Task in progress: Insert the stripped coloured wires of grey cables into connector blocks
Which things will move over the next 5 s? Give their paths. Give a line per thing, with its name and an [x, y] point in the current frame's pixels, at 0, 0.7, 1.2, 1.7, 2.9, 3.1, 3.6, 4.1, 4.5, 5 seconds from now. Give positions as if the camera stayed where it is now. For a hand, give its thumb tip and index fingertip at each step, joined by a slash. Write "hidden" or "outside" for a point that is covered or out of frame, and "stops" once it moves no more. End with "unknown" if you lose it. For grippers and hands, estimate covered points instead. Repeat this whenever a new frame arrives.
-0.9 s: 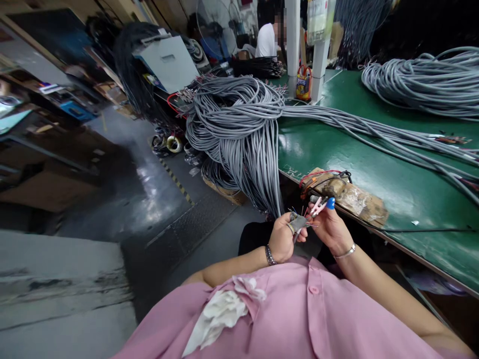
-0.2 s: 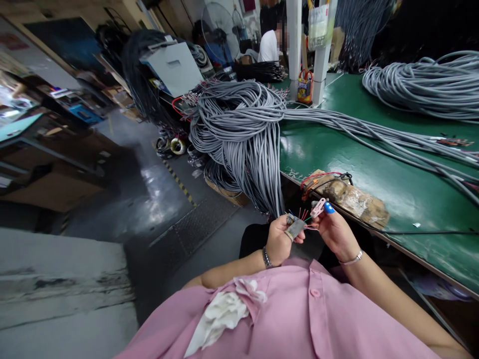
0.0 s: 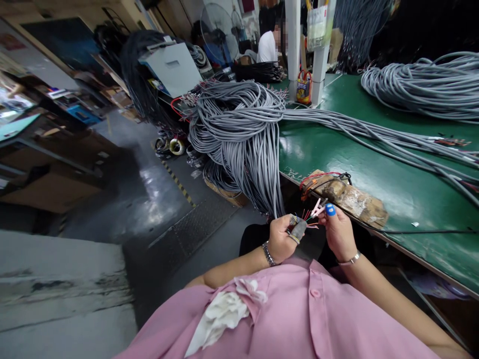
left hand: [305, 226]/[303, 229] [306, 227]/[304, 231] [305, 238]/[301, 241] [307, 229]/[304, 234] [301, 232]/[300, 238] [299, 229]/[299, 235] [297, 223]/[297, 230] [305, 231]/[303, 236] stops
right hand: [329, 207]/[321, 213] [328, 202]/[317, 204] [308, 230]/[307, 229] [312, 235]/[310, 232] [307, 229]/[309, 233] [307, 229]/[308, 233] [307, 230]/[309, 235] [310, 229]/[310, 233] [308, 229]/[308, 232] [307, 227]/[308, 229]

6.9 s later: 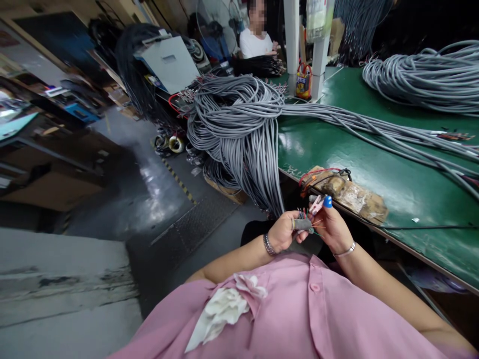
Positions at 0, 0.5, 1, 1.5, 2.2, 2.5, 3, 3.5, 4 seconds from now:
left hand: [311, 222]/[309, 224] [306, 223]/[303, 228] [309, 221]/[307, 225] [306, 223]/[304, 229] [307, 219]/[304, 225] [307, 225]/[301, 229] [307, 219]/[302, 223] [308, 224]/[305, 226] [301, 219]/[298, 220]
right hand: [330, 198]/[313, 202] [326, 200]/[316, 204] [329, 196]/[315, 200] [334, 199]/[318, 205] [331, 199]/[317, 202] [332, 200]/[317, 206] [327, 202]/[322, 209] [328, 198]/[318, 200] [328, 199]/[318, 203]

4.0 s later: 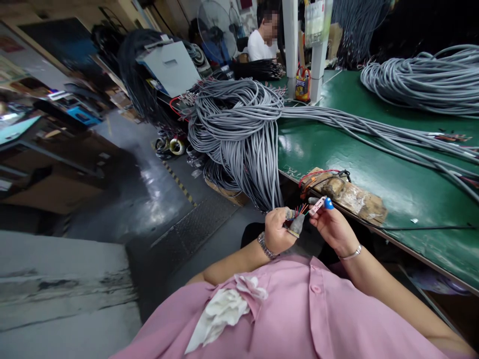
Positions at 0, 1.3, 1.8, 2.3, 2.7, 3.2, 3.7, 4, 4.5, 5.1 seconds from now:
bunch of grey cables with stripped coloured wires: [295, 216] [294, 232] [282, 225] [288, 221] [288, 221] hidden hidden hidden hidden hidden
bundle of long grey cables: [365, 130] [365, 130] [365, 130] [365, 130] [365, 130] [372, 117] [363, 127] [350, 139] [370, 140] [377, 151]
left hand: [300, 220]/[298, 221] [297, 243]/[299, 229] [275, 231]/[281, 227] [283, 200]/[287, 195] [317, 155]/[322, 150] [314, 119]/[314, 109] [302, 131]/[301, 128] [297, 149]/[297, 144] [334, 156]/[333, 146] [337, 158]/[337, 152]
right hand: [327, 200]/[318, 204] [328, 212]/[320, 214] [327, 237]/[323, 233] [397, 175]/[391, 174] [391, 176]/[382, 172] [397, 168]/[388, 167] [404, 165]/[396, 169] [401, 166]/[394, 165] [401, 167]/[394, 164] [405, 167]/[397, 164]

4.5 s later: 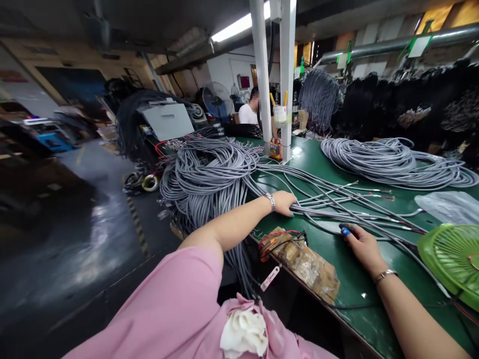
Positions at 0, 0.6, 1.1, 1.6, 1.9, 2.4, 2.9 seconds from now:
bundle of long grey cables: [314, 208] [317, 218] [323, 217] [297, 118] [288, 122] [332, 214] [301, 218]
left hand: [292, 216]/[292, 206] [294, 218]/[295, 212] [306, 222]/[309, 217] [300, 134]/[298, 131] [305, 133]/[299, 128] [332, 232]/[326, 224] [280, 214]/[287, 204]
right hand: [345, 232]/[342, 227] [348, 232]/[343, 228] [353, 231]/[350, 224] [344, 239]/[339, 231] [342, 241]/[333, 232] [334, 249]/[326, 242] [327, 250]/[322, 239]

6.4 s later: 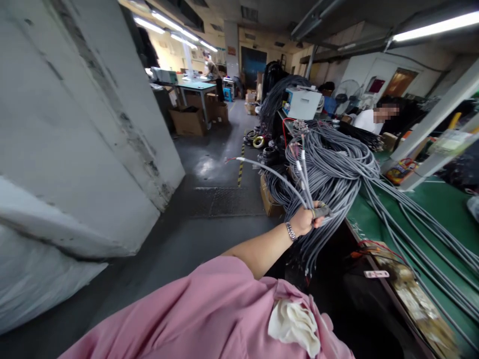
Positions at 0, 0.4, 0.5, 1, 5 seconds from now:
bundle of long grey cables: [308, 203] [333, 218] [344, 228] [345, 230] [403, 267]
left hand: [330, 209]/[325, 215] [353, 233]/[349, 232] [360, 242]/[351, 241] [364, 247]/[359, 244] [438, 307]/[400, 276]

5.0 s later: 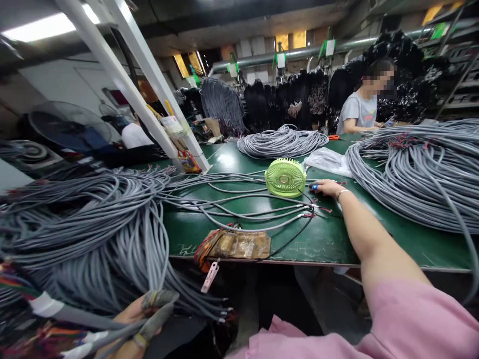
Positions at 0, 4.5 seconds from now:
bundle of long grey cables: [112, 331] [149, 300]
left hand: [169, 313]/[167, 298] [169, 305]/[178, 295]

